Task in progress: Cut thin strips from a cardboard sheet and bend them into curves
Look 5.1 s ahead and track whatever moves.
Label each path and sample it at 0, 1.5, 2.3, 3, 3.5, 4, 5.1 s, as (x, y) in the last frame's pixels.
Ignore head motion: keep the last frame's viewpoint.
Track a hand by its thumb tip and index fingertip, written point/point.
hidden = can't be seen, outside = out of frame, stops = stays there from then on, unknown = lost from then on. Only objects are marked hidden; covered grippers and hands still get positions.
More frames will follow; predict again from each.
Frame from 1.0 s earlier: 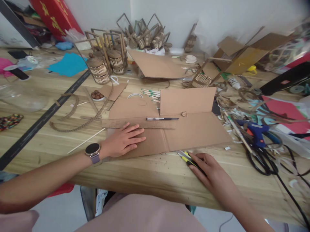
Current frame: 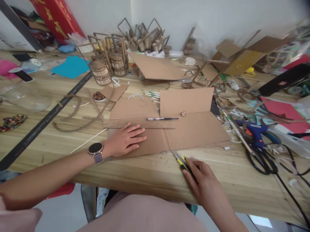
yellow and black utility knife: (182, 163) (177, 163) (168, 160) (155, 162) (158, 161) (157, 159) (143, 160)
large cardboard sheet with flaps: (170, 126) (169, 125) (169, 124) (168, 124) (168, 125) hidden (167, 120)
right hand: (183, 169)/(182, 157) (178, 170)/(177, 157) (169, 168)/(168, 156) (156, 169)/(156, 158) (157, 169)/(157, 157) (155, 167)/(155, 155) (143, 165)/(140, 157)

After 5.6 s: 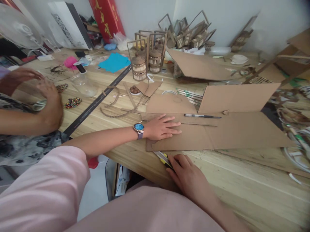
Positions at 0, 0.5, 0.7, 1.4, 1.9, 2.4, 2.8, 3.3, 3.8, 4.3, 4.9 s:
yellow and black utility knife: (165, 160) (165, 159) (162, 162) (167, 168) (167, 168) (167, 168) (167, 168) (167, 168) (167, 168) (167, 168) (170, 169)
large cardboard sheet with flaps: (206, 124) (205, 123) (206, 123) (210, 125) (212, 125) (209, 120) (208, 120) (208, 120) (204, 118) (214, 119) (214, 119)
long thin cardboard strip: (217, 151) (217, 151) (217, 151) (217, 151) (217, 157) (245, 164) (264, 146) (244, 143) (261, 103) (252, 108) (193, 87)
left hand: (172, 136)/(181, 133) (171, 136)/(181, 133) (171, 136)/(180, 132) (174, 145)/(180, 133) (177, 149)/(183, 137) (164, 137)/(172, 133) (168, 140)/(170, 136) (194, 155)/(194, 149) (214, 154)/(219, 139) (217, 155)/(214, 149) (200, 115)/(196, 120)
right hand: (169, 166)/(166, 158) (168, 165)/(166, 157) (164, 167)/(163, 161) (186, 170)/(180, 157) (243, 164)/(238, 166) (303, 186)/(291, 182) outside outside/(303, 183) outside/(285, 156) (250, 126)/(242, 117) (194, 193)/(188, 167)

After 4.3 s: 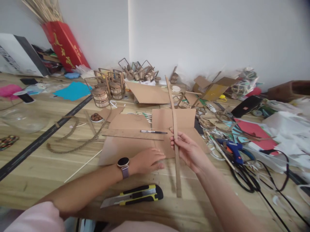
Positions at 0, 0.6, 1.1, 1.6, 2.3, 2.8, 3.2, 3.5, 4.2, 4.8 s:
yellow and black utility knife: (137, 195) (134, 196) (144, 152) stops
long thin cardboard strip: (175, 126) (140, 114) (136, 93) (135, 118) (148, 109) (143, 130) (140, 123) (140, 123) (143, 122) (140, 133)
left hand: (166, 166)/(167, 160) (146, 136)/(146, 140) (146, 138)/(149, 142) (139, 143)/(142, 147) (152, 138)/(157, 139) (154, 149)/(153, 155) (155, 152)/(152, 159) (156, 154)/(153, 159) (157, 156)/(154, 159) (146, 177)/(145, 180)
right hand: (173, 139)/(171, 133) (154, 214)/(147, 187) (176, 144)/(178, 134) (202, 146)/(206, 142) (148, 168)/(152, 176) (154, 163)/(155, 168) (157, 170)/(154, 172) (157, 172)/(153, 173) (156, 171)/(155, 177) (151, 173)/(149, 178)

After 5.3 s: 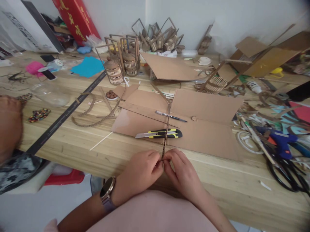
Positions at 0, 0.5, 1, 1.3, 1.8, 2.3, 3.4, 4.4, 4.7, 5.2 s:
long thin cardboard strip: (169, 116) (165, 116) (167, 115) (158, 117) (172, 110) (170, 111) (170, 107) (173, 106) (173, 108) (172, 110)
left hand: (157, 162)/(155, 169) (164, 164)/(167, 170) (164, 162)/(162, 169) (170, 163)/(164, 163) (176, 145)/(171, 151) (171, 146)/(168, 151) (171, 145)/(170, 150) (170, 145)/(169, 150) (171, 146)/(170, 151) (173, 150)/(168, 154)
right hand: (166, 159)/(164, 164) (176, 162)/(173, 166) (169, 169)/(169, 159) (170, 162)/(166, 161) (178, 145)/(175, 146) (178, 145)/(176, 145) (176, 145)/(175, 145) (175, 145)/(173, 145) (179, 145)/(177, 145) (182, 144)/(181, 145)

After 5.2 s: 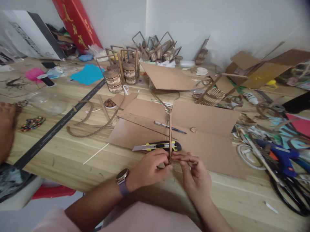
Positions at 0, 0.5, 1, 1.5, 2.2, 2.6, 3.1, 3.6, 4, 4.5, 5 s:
long thin cardboard strip: (170, 123) (171, 123) (168, 127) (169, 127) (167, 130) (171, 130) (169, 132) (169, 132) (170, 134) stops
right hand: (181, 160)/(180, 161) (174, 163)/(174, 163) (183, 160)/(181, 162) (173, 164)/(173, 163) (182, 161)/(179, 162) (172, 164)/(173, 163) (182, 160)/(178, 161) (173, 164)/(173, 163) (181, 160)/(177, 162) (174, 164)/(174, 164) (180, 161)/(177, 162)

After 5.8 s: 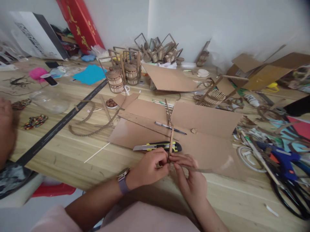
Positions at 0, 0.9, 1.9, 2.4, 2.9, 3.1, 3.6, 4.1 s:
long thin cardboard strip: (172, 137) (170, 138) (168, 139) (172, 142) (170, 142) (170, 142) (173, 146) (176, 144)
left hand: (167, 166)/(163, 169) (169, 162)/(163, 167) (170, 162)/(164, 167) (168, 166)/(162, 170) (170, 163)/(163, 168) (169, 163)/(163, 169) (170, 167)/(162, 172) (169, 160)/(168, 165)
right hand: (175, 163)/(174, 164) (173, 163)/(172, 163) (173, 164)/(172, 162) (180, 161)/(178, 163) (173, 164)/(173, 162) (175, 163)/(172, 161) (183, 160)/(179, 161) (179, 162)/(177, 161)

